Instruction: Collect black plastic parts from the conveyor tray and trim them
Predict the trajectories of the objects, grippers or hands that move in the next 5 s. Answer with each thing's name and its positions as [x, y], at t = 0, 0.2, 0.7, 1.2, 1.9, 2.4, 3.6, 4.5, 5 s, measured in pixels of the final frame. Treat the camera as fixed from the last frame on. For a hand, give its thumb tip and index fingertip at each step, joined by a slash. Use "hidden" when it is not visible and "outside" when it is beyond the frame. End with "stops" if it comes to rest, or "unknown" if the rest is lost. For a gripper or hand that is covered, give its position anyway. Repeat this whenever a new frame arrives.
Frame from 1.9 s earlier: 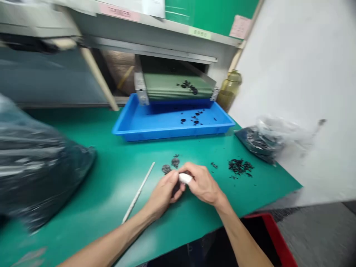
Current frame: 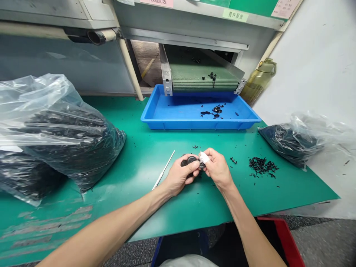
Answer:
handful of black plastic rings: [189, 165] [182, 158] [180, 161] [190, 170] [169, 153] [183, 166] [193, 162] hidden hidden
small clear bag of black parts: [293, 142] [293, 142] [293, 142] [293, 142] [293, 142] [293, 142] [293, 142] [293, 142] [284, 123]
left hand: [200, 162]/[198, 161] [190, 154]/[191, 151] [182, 146]/[187, 152] [200, 159]/[201, 162] [172, 138]/[172, 140] [192, 151]/[192, 156] [206, 151]/[202, 151] [349, 111]/[332, 115] unknown
right hand: [199, 154]/[201, 160] [204, 159]/[200, 160] [200, 166]/[194, 161] [202, 156]/[199, 157] [185, 157]/[182, 159] [197, 156]/[195, 154] [217, 161]/[213, 157] [222, 167]/[219, 162] [351, 134]/outside

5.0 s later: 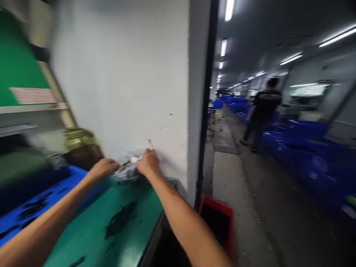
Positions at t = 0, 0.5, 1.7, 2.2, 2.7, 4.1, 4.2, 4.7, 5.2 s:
small clear bag of black parts: [128, 168] [145, 167] [142, 172] stops
handful of black plastic discs: [31, 210] [31, 210] [31, 210] [31, 210] [31, 210] [31, 210] [31, 210] outside outside
bunch of black plastic trimmings: outside outside outside [110, 265] hidden hidden hidden hidden hidden
right hand: [145, 160]/[149, 154] [153, 148]/[152, 148] [124, 219]/[116, 221] outside [124, 223]/[120, 227] [50, 208]/[57, 201] [37, 216]/[45, 208] outside outside

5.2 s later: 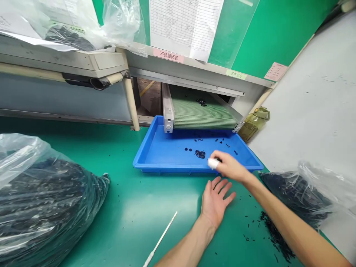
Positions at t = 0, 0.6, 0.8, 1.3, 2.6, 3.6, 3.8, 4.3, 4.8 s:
handful of black plastic discs: [218, 162] [218, 192] [220, 193] [219, 193] [218, 193] [218, 194] stops
right hand: [209, 162]/[209, 163] [216, 154]/[214, 152] [207, 150]/[207, 150] [204, 160]/[199, 158] [224, 148]/[220, 147] [185, 153]/[179, 150] [178, 157]/[177, 156] [189, 153]/[191, 153] [223, 198]/[215, 200]

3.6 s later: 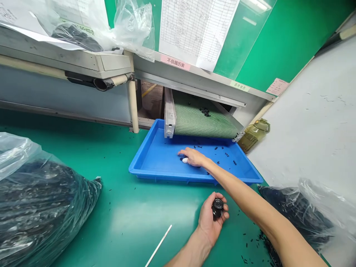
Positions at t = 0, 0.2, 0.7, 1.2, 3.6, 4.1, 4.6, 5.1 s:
cluster of black plastic parts: [205, 112] [205, 112] [205, 112] [205, 112] [204, 107] [208, 111] [210, 113] [221, 121]
right hand: [185, 160]/[178, 157] [177, 164]/[176, 163] [189, 160]/[191, 160] [222, 214]/[214, 215] [200, 112]/[200, 108] [210, 116]/[206, 115] [210, 116]/[209, 116] [220, 119]/[220, 124]

